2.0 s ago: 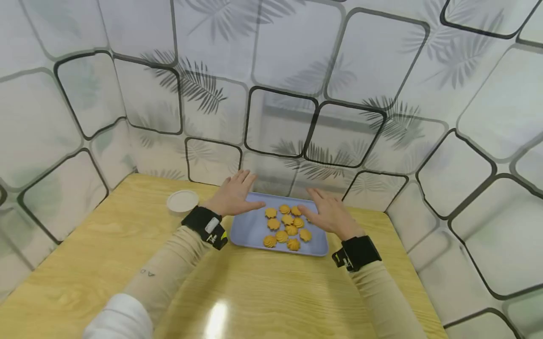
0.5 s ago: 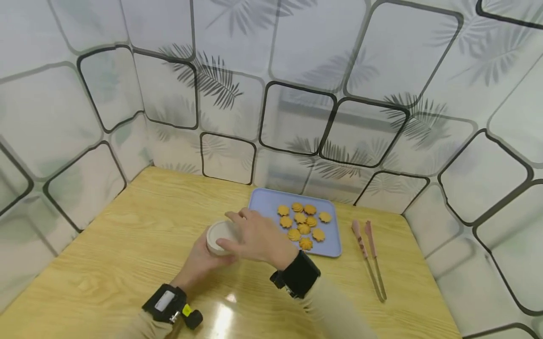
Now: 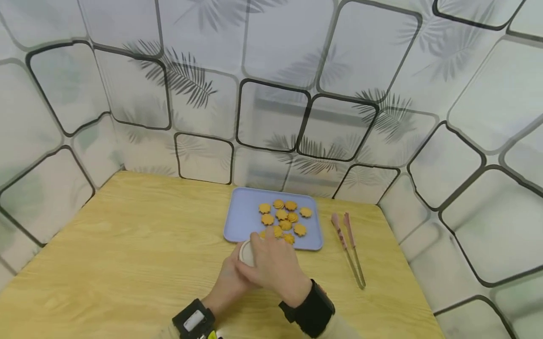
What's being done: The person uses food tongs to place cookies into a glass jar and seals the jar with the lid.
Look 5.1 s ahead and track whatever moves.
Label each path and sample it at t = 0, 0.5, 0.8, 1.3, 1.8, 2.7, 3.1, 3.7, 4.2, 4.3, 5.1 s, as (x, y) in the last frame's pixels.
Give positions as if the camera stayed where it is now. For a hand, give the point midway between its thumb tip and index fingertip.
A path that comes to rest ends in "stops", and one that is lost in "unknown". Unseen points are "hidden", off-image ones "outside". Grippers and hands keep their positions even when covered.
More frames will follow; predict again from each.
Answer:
round white jar lid: (253, 253) (255, 254) (255, 255) (255, 253) (255, 258) (303, 279) stops
pink food tongs: (350, 248) (350, 248) (350, 248) (350, 248) (350, 248) (350, 248) (350, 248) (323, 245) (322, 242) (322, 241) (295, 263)
flower-shaped cookie: (300, 230) (300, 230) (300, 230) (300, 230) (300, 230) (300, 230) (300, 230) (300, 230) (302, 224) (303, 222) (259, 249)
right hand: (247, 253) (244, 255) (243, 258) (248, 255) (250, 263) (295, 279) (348, 243) (334, 254) (331, 251) (331, 250) (312, 275)

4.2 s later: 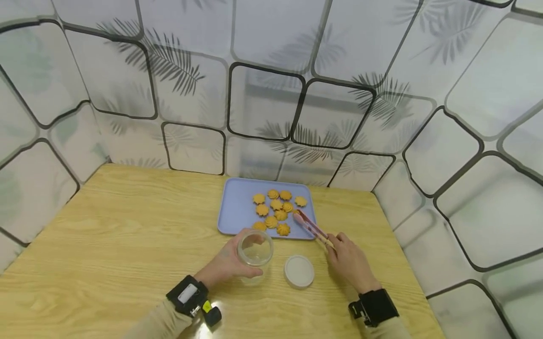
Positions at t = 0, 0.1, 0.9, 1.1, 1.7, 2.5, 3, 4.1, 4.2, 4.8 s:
pink food tongs: (318, 234) (318, 233) (291, 259) (292, 256) (318, 215) (300, 255) (311, 220) (299, 237) (295, 247) (292, 222)
flower-shaped cookie: (297, 216) (298, 214) (253, 243) hidden hidden hidden hidden hidden hidden hidden
flower-shaped cookie: (300, 202) (300, 202) (300, 202) (300, 202) (300, 202) (264, 234) hidden hidden hidden hidden
flower-shaped cookie: (286, 195) (286, 195) (286, 195) (286, 195) (286, 195) (286, 195) (286, 195) (264, 215) (258, 229) hidden
right hand: (327, 241) (327, 241) (308, 268) (311, 264) (326, 222) (314, 265) (320, 232) (308, 246) (308, 255) (302, 228)

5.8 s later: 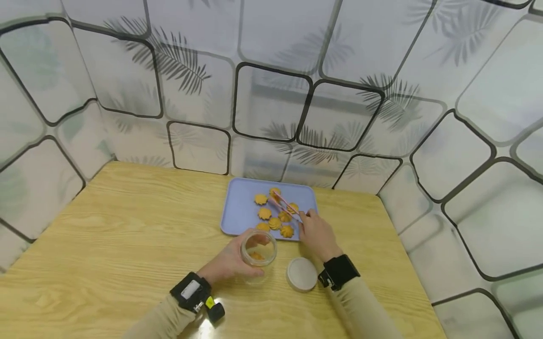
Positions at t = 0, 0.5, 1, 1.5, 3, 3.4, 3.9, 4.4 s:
pink food tongs: (290, 210) (300, 238) (292, 227) (289, 223) (289, 227) (305, 244) (304, 241) (309, 240)
flower-shaped cookie: (275, 199) (264, 214) hidden hidden hidden hidden hidden hidden
flower-shaped cookie: (260, 200) (260, 200) (260, 200) (260, 200) (258, 211) hidden hidden hidden
right hand: (300, 219) (310, 248) (300, 236) (298, 234) (300, 238) (314, 255) (314, 250) (319, 249)

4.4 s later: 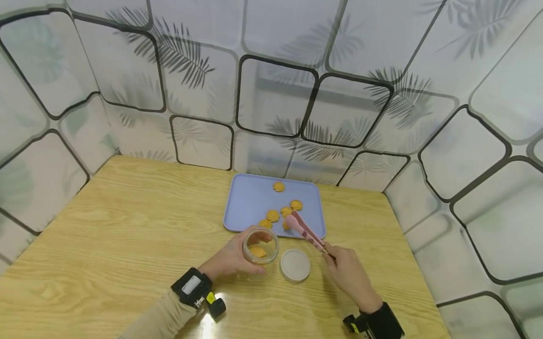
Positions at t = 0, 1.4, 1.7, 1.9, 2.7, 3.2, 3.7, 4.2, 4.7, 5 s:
pink food tongs: (312, 238) (291, 224) (293, 221) (299, 239) (296, 253) (303, 225) (300, 228) (296, 244) (289, 256) (301, 244)
flower-shaped cookie: (272, 216) (272, 216) (271, 205) (257, 215) (245, 251) (251, 252) (255, 250) (248, 256) hidden hidden
flower-shaped cookie: (286, 211) (286, 211) (286, 211) (286, 211) (286, 211) (286, 211) (284, 216) (260, 224) (255, 243) hidden
right hand: (322, 248) (301, 231) (304, 232) (311, 249) (312, 258) (313, 231) (311, 235) (308, 253) (306, 262) (311, 252)

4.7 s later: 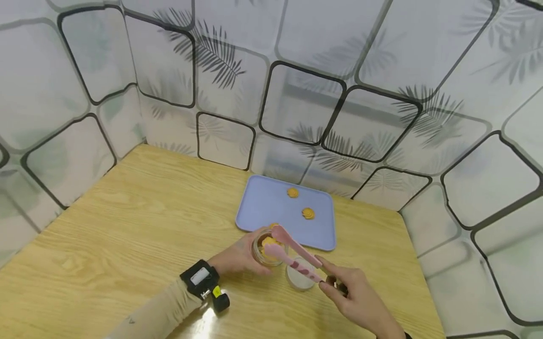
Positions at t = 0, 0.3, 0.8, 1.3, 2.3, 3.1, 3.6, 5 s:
pink food tongs: (302, 261) (315, 250) (295, 243) (298, 225) (296, 257) (320, 226) (322, 223) (304, 202)
flower-shaped cookie: (275, 226) (275, 226) (275, 226) (279, 215) (267, 247) hidden hidden hidden
right hand: (318, 268) (324, 259) (306, 249) (305, 232) (316, 265) (332, 235) (332, 235) (313, 210)

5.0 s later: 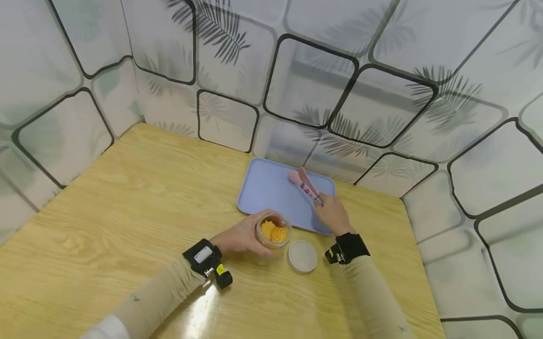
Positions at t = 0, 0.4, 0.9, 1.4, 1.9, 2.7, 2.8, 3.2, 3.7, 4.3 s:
clear glass jar: (272, 235) (273, 235) (267, 234) (260, 234) (272, 236) (277, 236) (278, 237) (282, 242) (282, 244) (280, 246)
round white jar lid: (303, 256) (303, 256) (303, 256) (303, 256) (303, 256) (312, 230) (314, 226) (285, 232) (286, 235) (282, 237)
pink food tongs: (309, 189) (319, 221) (314, 239) (351, 228) (366, 236) stops
flower-shaped cookie: (296, 175) (289, 197) (271, 231) hidden hidden hidden hidden hidden hidden hidden
left hand: (279, 237) (279, 237) (274, 235) (267, 236) (277, 237) (281, 235) (283, 237) (288, 239) (285, 242) (286, 247)
right hand: (316, 197) (331, 233) (328, 246) (356, 240) (366, 245) unknown

